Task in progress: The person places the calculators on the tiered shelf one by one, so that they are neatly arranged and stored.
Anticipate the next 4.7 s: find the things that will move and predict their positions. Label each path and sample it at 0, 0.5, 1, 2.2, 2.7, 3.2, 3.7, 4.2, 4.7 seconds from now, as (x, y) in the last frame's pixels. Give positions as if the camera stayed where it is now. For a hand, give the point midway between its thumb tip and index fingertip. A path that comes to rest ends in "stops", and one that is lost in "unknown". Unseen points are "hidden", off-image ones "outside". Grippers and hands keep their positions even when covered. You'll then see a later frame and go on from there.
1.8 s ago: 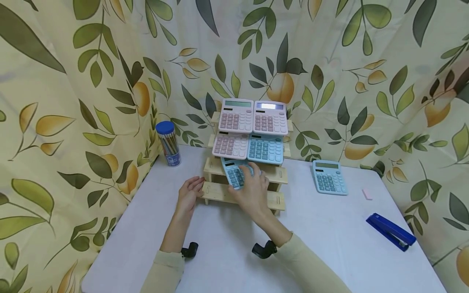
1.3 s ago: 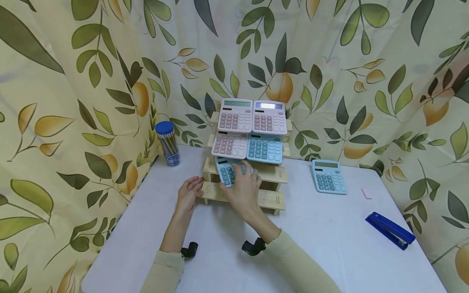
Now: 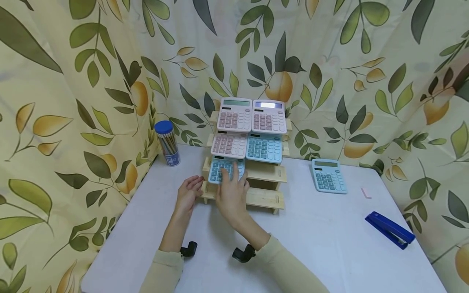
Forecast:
right hand: (229, 177) (235, 178) (252, 177) (302, 172) (316, 172) (328, 174) (332, 176) stops

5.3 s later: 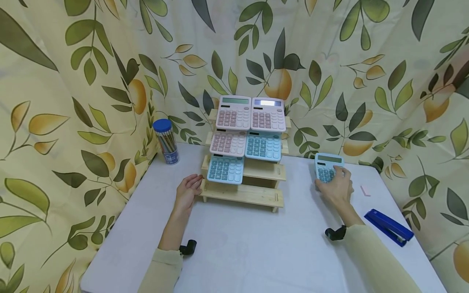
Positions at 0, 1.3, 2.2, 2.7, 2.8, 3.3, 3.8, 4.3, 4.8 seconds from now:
light blue calculator: (331, 169) (324, 170) (319, 173) (314, 177) (312, 177) (302, 181) (293, 182) (283, 182) (273, 182)
right hand: (334, 173) (328, 174) (324, 180) (319, 184) (318, 185) (309, 189) (301, 189) (291, 189) (280, 187)

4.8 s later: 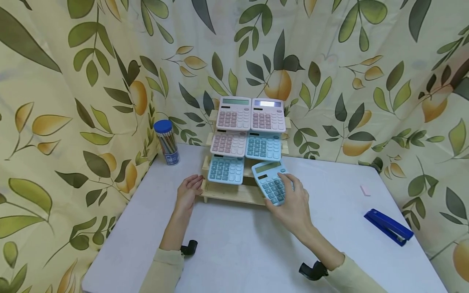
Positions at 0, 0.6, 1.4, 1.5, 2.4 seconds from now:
light blue calculator: (273, 181) (266, 179) (263, 176) (262, 175) (260, 172)
right hand: (280, 187) (273, 184) (269, 183) (268, 182) (267, 177)

